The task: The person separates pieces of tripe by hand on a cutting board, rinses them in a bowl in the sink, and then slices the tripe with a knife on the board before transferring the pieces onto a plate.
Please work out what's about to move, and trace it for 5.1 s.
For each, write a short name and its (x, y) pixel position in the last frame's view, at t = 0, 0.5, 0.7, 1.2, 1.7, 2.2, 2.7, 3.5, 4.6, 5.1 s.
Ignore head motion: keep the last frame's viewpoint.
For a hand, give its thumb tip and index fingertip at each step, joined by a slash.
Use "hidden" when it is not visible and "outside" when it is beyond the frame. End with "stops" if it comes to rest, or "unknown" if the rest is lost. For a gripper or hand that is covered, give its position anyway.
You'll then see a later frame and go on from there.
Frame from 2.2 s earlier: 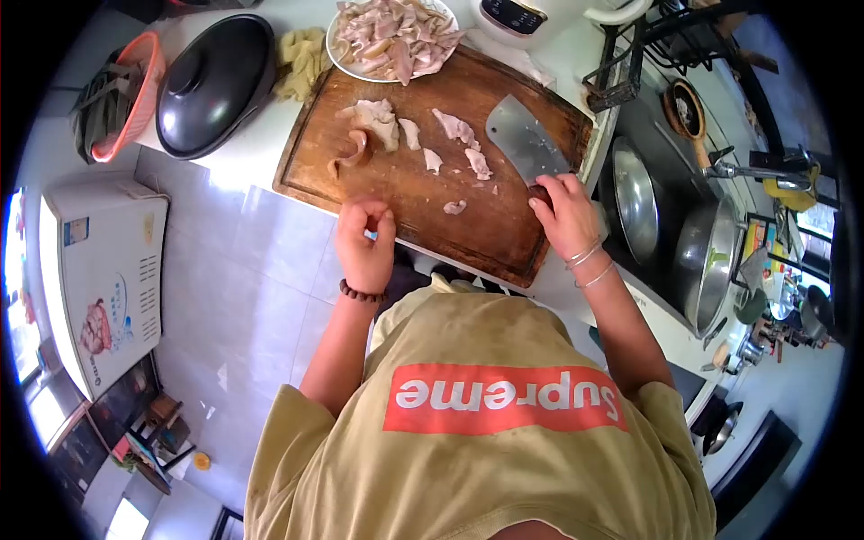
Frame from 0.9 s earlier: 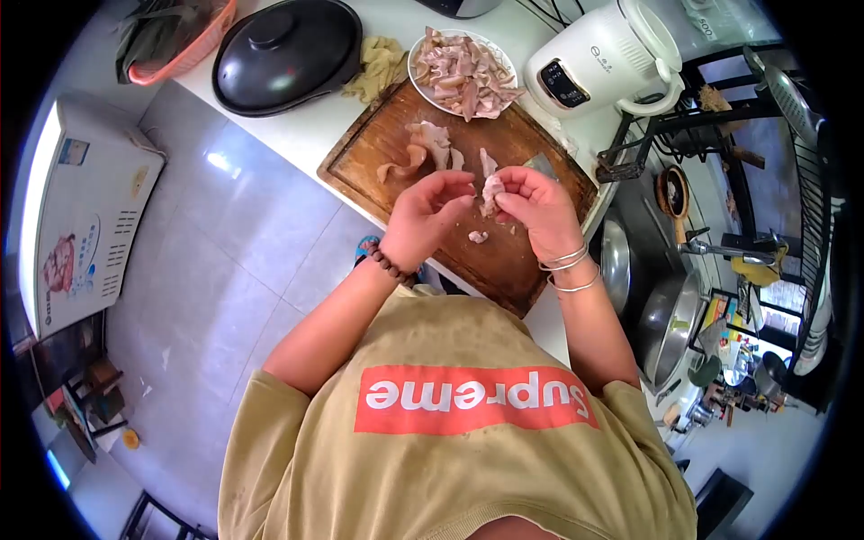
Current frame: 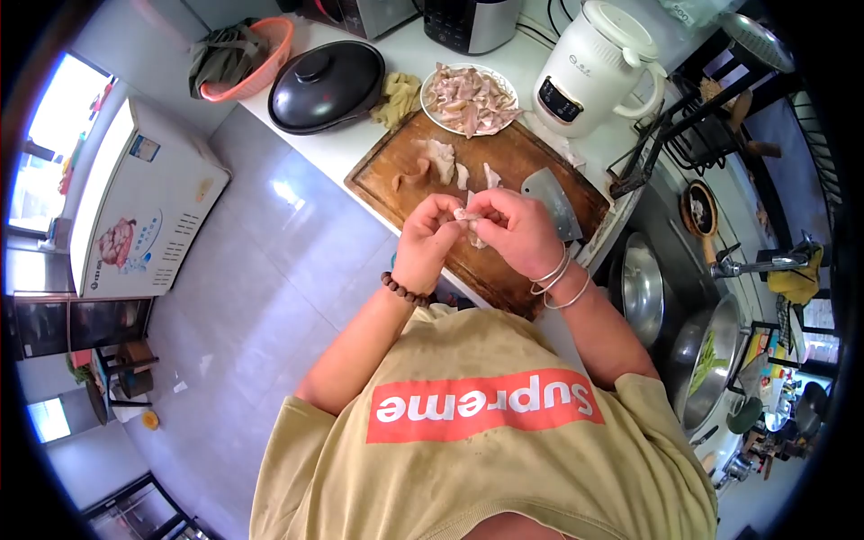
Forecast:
folded pinkish tripe piece: (463, 216) (460, 205) (465, 201) (461, 193) (457, 200) (460, 201) (461, 201) (509, 210) hidden hidden
pointed pale tripe piece: (491, 175) (491, 175) (491, 175) (491, 175) (491, 175) (491, 175) (491, 175) (491, 175) (484, 178) (475, 183)
left hand: (461, 222)/(461, 213) (455, 209)/(456, 200) (456, 202)/(457, 191) (450, 200)/(452, 182) (446, 208)/(450, 190) (456, 205)/(457, 190) (459, 201)/(458, 192) (441, 226)/(443, 216) (437, 223)/(438, 219) (452, 199)/(452, 191)
right hand: (477, 221)/(472, 211) (480, 208)/(474, 199) (480, 203)/(476, 188) (468, 200)/(476, 171) (466, 202)/(469, 179) (474, 204)/(473, 184) (472, 205)/(473, 184) (523, 221)/(525, 206) (490, 189)/(494, 187) (486, 189)/(489, 181)

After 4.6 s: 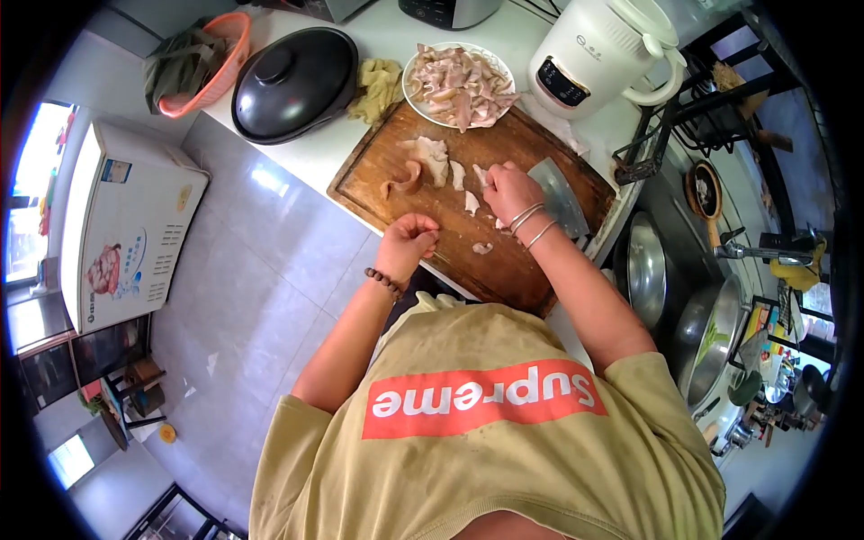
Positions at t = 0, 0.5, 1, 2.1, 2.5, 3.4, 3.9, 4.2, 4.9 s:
pointed pale tripe piece: (482, 175) (473, 187) (474, 222) (467, 255) (472, 242) (470, 236) (407, 204) (435, 215) (464, 206)
left hand: (435, 233)/(436, 229) (450, 209)/(450, 199) (460, 209)/(466, 200) (449, 229)/(453, 218) (453, 220)/(458, 215) (452, 220)/(455, 213) (396, 201)/(396, 192) (421, 208)/(419, 199) (434, 210)/(438, 197)
right hand: (490, 188)/(493, 184) (486, 191)/(489, 182) (487, 222)/(486, 205) (472, 234)/(477, 223) (482, 231)/(480, 217) (477, 223)/(480, 212) (507, 220)/(509, 197) (518, 220)/(518, 196) (724, 195)/(724, 193)

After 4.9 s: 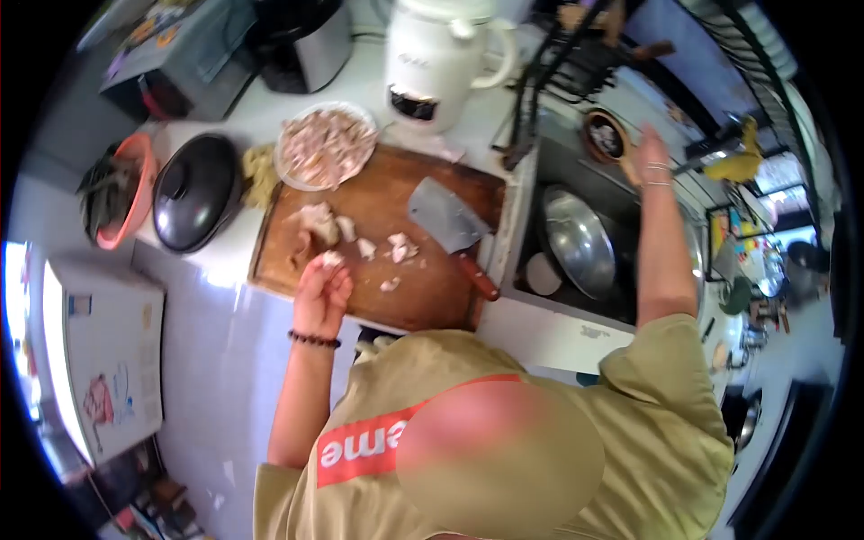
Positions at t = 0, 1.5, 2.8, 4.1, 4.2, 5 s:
folded pinkish tripe piece: (400, 246) (400, 246) (394, 242) (369, 277) (369, 277) (357, 270)
pointed pale tripe piece: (331, 259) (368, 256) (341, 272) (358, 272) stops
left hand: (325, 268)/(325, 256) (357, 265)/(361, 258) (333, 284)/(333, 273) (365, 283)/(356, 267) (365, 283)/(356, 268) (360, 282)/(349, 266)
right hand: (621, 130)/(621, 129) (430, 239)/(426, 238) (403, 253)/(403, 240) (376, 276)/(373, 279) (377, 275)/(374, 278) (378, 274)/(371, 262)

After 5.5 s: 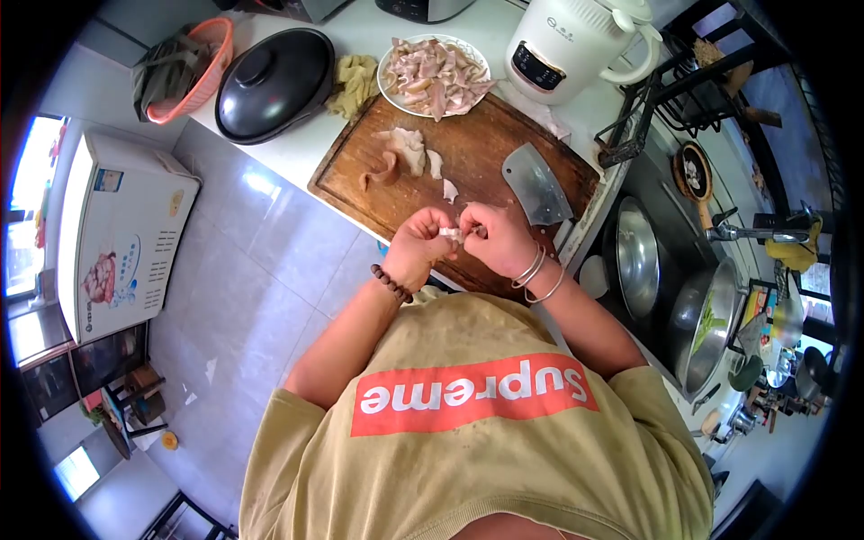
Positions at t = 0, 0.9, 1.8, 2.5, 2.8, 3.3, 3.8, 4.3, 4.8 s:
narrow pale tripe strip: (435, 163) (435, 163) (435, 163) (435, 163) (435, 163) (443, 172) (431, 192) (447, 130) hidden
small triangular tripe piece: (450, 190) (450, 190) (450, 190) (450, 190) (450, 190) (449, 198) (433, 225) stops
folded pinkish tripe piece: (451, 235) (423, 221) (410, 222) (409, 210) (397, 214) (400, 209) (418, 205) (443, 139) hidden
small rounded tripe scrap: (462, 235) (462, 235) (499, 220) hidden hidden hidden hidden hidden hidden
left hand: (453, 242)/(448, 227) (415, 220)/(422, 211) (399, 221)/(408, 212) (407, 208)/(408, 200) (394, 209)/(401, 203) (362, 198)/(401, 189) (378, 189)/(418, 184) (388, 181)/(422, 177) (351, 205)/(359, 198)
right hand: (467, 235)/(467, 229) (489, 218)/(485, 216) (506, 218)/(500, 211) (657, 152)/(655, 131) (469, 173)/(466, 157) (443, 180)/(446, 170) (428, 200)/(430, 185) (442, 135)/(437, 122) (438, 235)/(431, 225)

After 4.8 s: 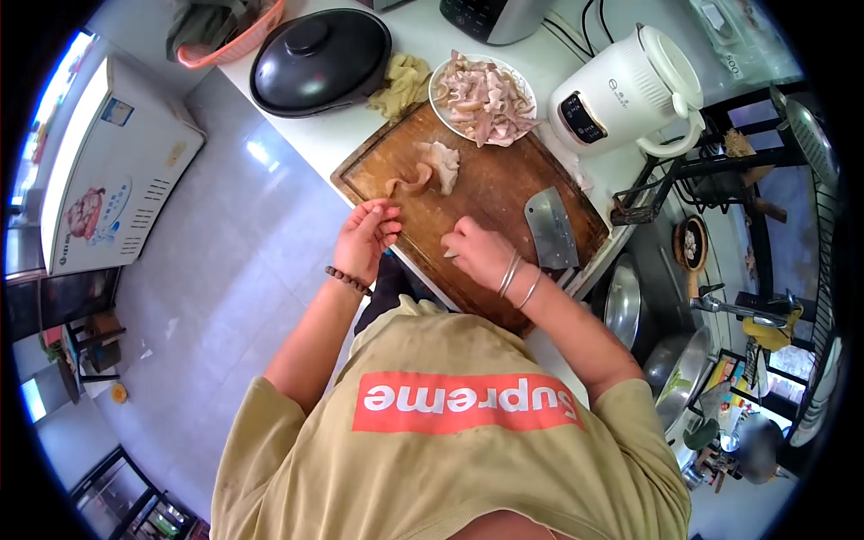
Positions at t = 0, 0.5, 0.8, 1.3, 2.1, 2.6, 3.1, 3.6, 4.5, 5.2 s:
large tripe piece with a curled brown edge: (432, 167) (437, 165) (441, 165) (435, 173) (447, 191) (462, 199) (475, 207) (471, 219) stops
small triangular tripe piece: (451, 251) (513, 116) hidden hidden hidden hidden hidden hidden hidden hidden
left hand: (377, 209)/(386, 204) (430, 181)/(422, 146) (428, 170)/(431, 141) (410, 181)/(413, 172) (445, 206)/(445, 185) (466, 206)/(464, 204) (480, 236)/(483, 227) (475, 224)/(480, 196) (480, 228)/(472, 202) (456, 221)/(443, 195)
right hand: (454, 258)/(450, 246) (512, 126)/(516, 107) (531, 235)/(543, 206) (540, 284)/(557, 251) (539, 286)/(555, 258) (539, 288)/(558, 256) (496, 233)/(497, 228) (507, 237)/(509, 231) stops

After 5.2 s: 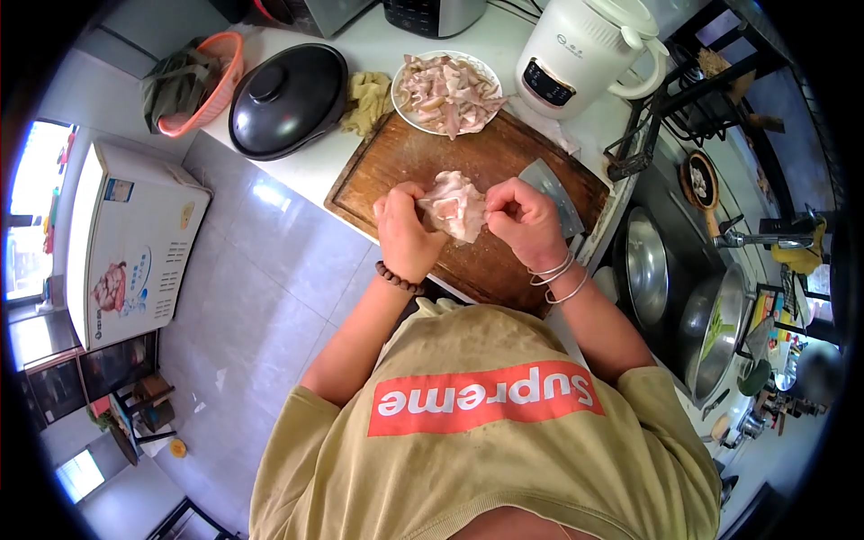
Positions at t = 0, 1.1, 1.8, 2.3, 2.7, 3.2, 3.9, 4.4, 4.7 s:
large tripe piece with a curled brown edge: (454, 207) (453, 220) (456, 221) (481, 227) (506, 235) (611, 275) (693, 294) (690, 260) (692, 253)
left hand: (441, 216)/(418, 195) (442, 235)/(449, 213) (444, 239)/(446, 222) (479, 232)/(480, 213) (478, 250)/(497, 233) (588, 280)/(615, 267) (675, 293)/(694, 287) (681, 272)/(691, 248) (683, 267)/(693, 243)
right hand: (489, 215)/(492, 210) (554, 264)/(565, 240) (554, 261)/(564, 237) (503, 226)/(515, 200) (515, 251)/(522, 241) (622, 287)/(617, 280) (698, 304)/(698, 294) (736, 222)/(751, 208) (717, 217)/(719, 201)

